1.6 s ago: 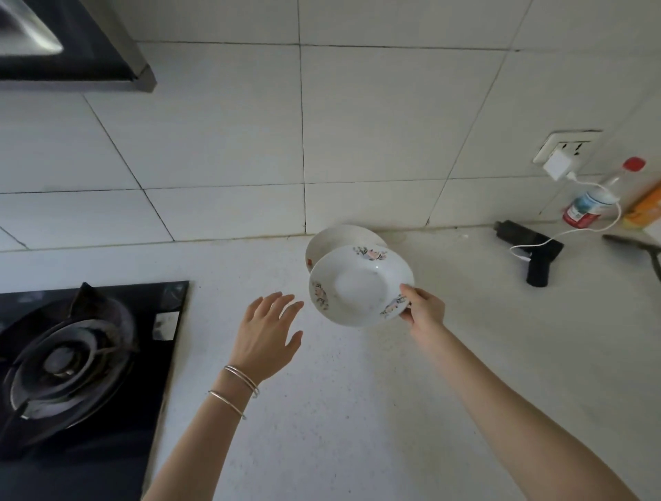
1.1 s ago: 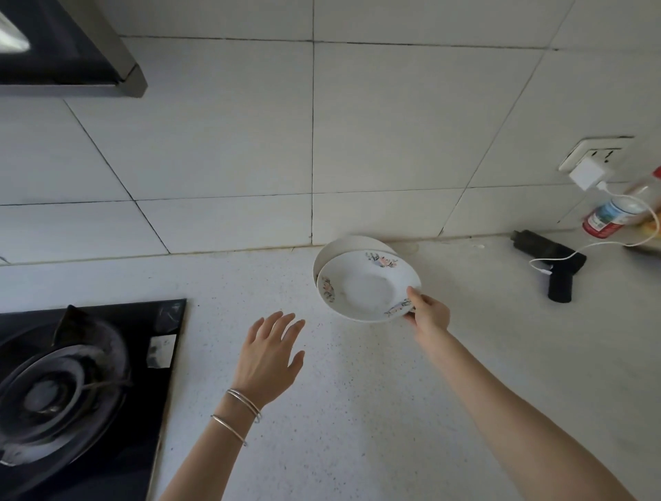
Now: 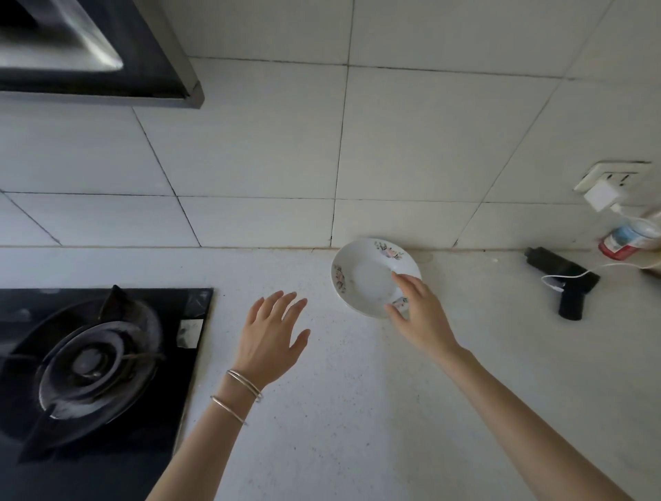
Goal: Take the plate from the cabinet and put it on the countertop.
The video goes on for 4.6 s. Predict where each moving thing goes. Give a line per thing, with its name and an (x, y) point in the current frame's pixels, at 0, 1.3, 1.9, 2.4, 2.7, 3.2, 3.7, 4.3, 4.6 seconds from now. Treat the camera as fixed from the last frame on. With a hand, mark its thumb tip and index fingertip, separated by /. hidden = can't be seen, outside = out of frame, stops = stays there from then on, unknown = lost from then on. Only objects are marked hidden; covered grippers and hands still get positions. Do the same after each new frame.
left hand: (306, 329)/(299, 305) outside unknown
right hand: (386, 303)/(395, 278) outside unknown

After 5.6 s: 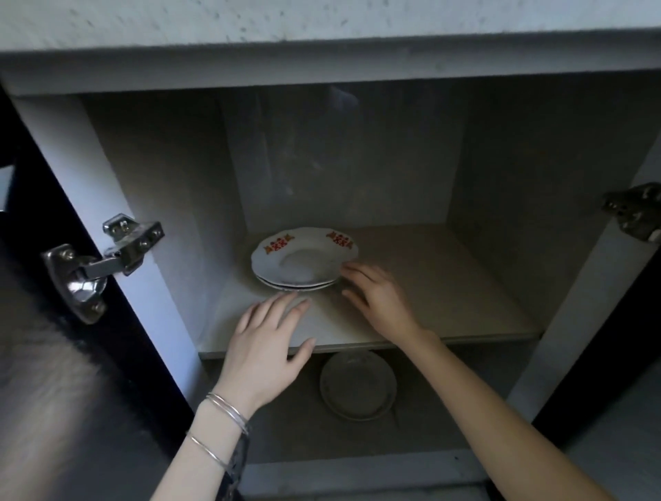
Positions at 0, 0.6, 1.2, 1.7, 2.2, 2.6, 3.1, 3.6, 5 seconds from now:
scalloped white plate with red and orange motifs: (305, 256) (313, 263) (341, 277) (392, 311) (430, 331) (443, 310) (449, 310) (450, 320) (596, 337)
left hand: (312, 337)/(305, 303) (303, 332)/(299, 299) (330, 323)/(327, 289) (343, 355)/(358, 318) (374, 371)/(383, 334) (382, 353)/(389, 316) (403, 361)/(411, 327) (411, 357)/(427, 351) (298, 424)/(327, 301)
right hand: (346, 294)/(342, 272) (339, 301)/(340, 290) (372, 292)/(379, 292) (439, 341)/(441, 352) (481, 368)/(475, 374) (475, 345)/(480, 348) (474, 351)/(481, 352) (488, 374)/(491, 352) outside

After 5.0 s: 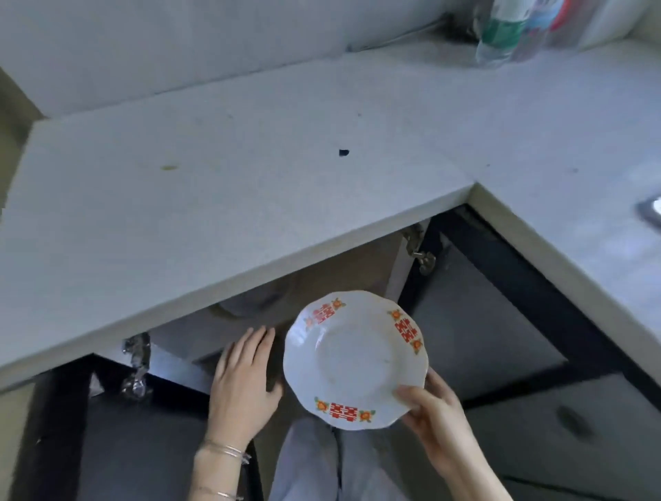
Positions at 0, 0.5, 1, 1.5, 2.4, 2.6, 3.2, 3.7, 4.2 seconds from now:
scalloped white plate with red and orange motifs: (355, 358) (518, 462) hidden hidden hidden hidden hidden hidden hidden
left hand: (273, 399)/(268, 342) (259, 454)/(284, 327) unknown
right hand: (395, 389)/(399, 357) outside unknown

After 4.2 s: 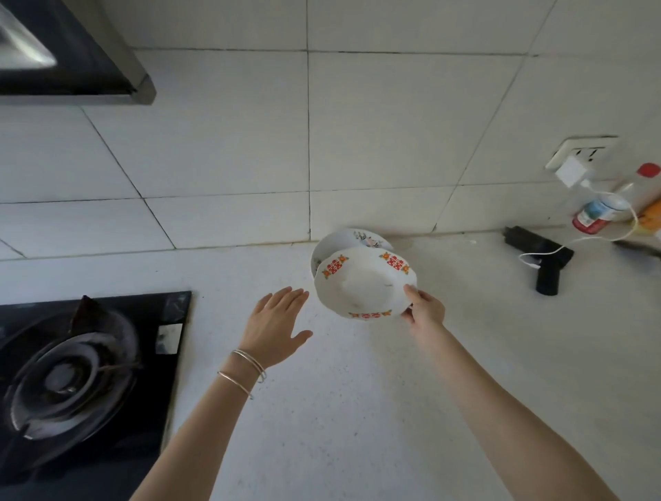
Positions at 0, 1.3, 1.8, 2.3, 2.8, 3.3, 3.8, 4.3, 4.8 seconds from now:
scalloped white plate with red and orange motifs: (365, 282) (357, 266) (357, 266) hidden hidden hidden hidden hidden hidden
left hand: (312, 328)/(306, 287) (287, 328)/(272, 298) outside unknown
right hand: (402, 289)/(403, 293) (356, 297)/(357, 283) (137, 495)/(120, 436) outside unknown

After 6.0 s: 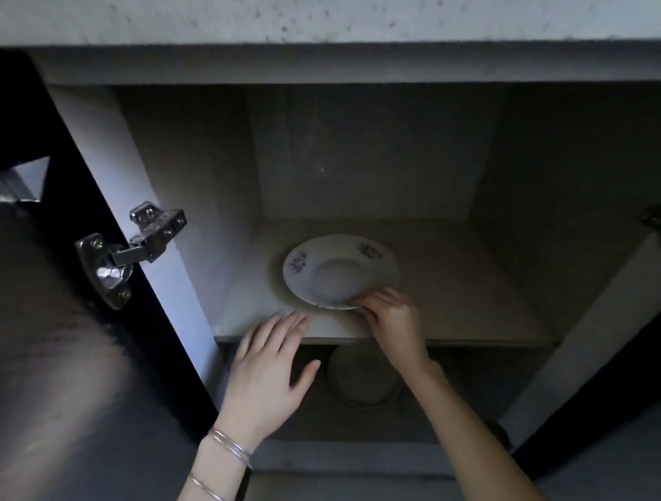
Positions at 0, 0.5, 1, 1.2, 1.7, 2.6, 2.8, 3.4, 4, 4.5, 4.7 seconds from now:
white plate with blue and pink flowers: (341, 272) (361, 320) (361, 322) (356, 329) (354, 323) (350, 349) (347, 364) (371, 370) outside hidden hidden
left hand: (316, 360)/(305, 323) (335, 387)/(325, 341) (337, 386)/(330, 339) (341, 395)/(335, 346) (342, 384)/(336, 344) (341, 397)/(355, 392) (329, 418)/(348, 413) (309, 436)/(299, 366) (321, 396)/(306, 316) unknown
right hand: (360, 305)/(351, 301) (387, 360)/(383, 356) (390, 357)/(386, 351) (377, 364)/(376, 361) (375, 363)/(373, 359) (412, 395)/(420, 341) (407, 390)/(412, 352) (419, 408)/(421, 376) outside unknown

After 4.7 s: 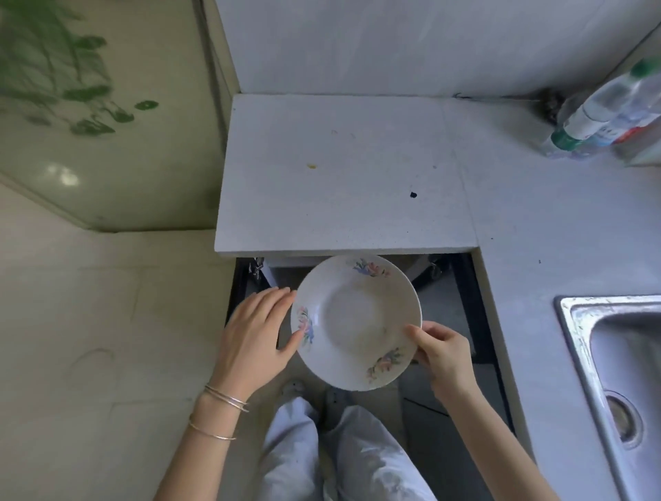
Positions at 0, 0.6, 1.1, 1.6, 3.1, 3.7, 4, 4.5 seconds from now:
white plate with blue and pink flowers: (356, 321) (130, 381) outside outside hidden hidden hidden hidden
left hand: (303, 325)/(291, 296) (26, 468)/(10, 443) outside outside unknown
right hand: (404, 329)/(402, 333) (174, 348)/(161, 333) outside outside unknown

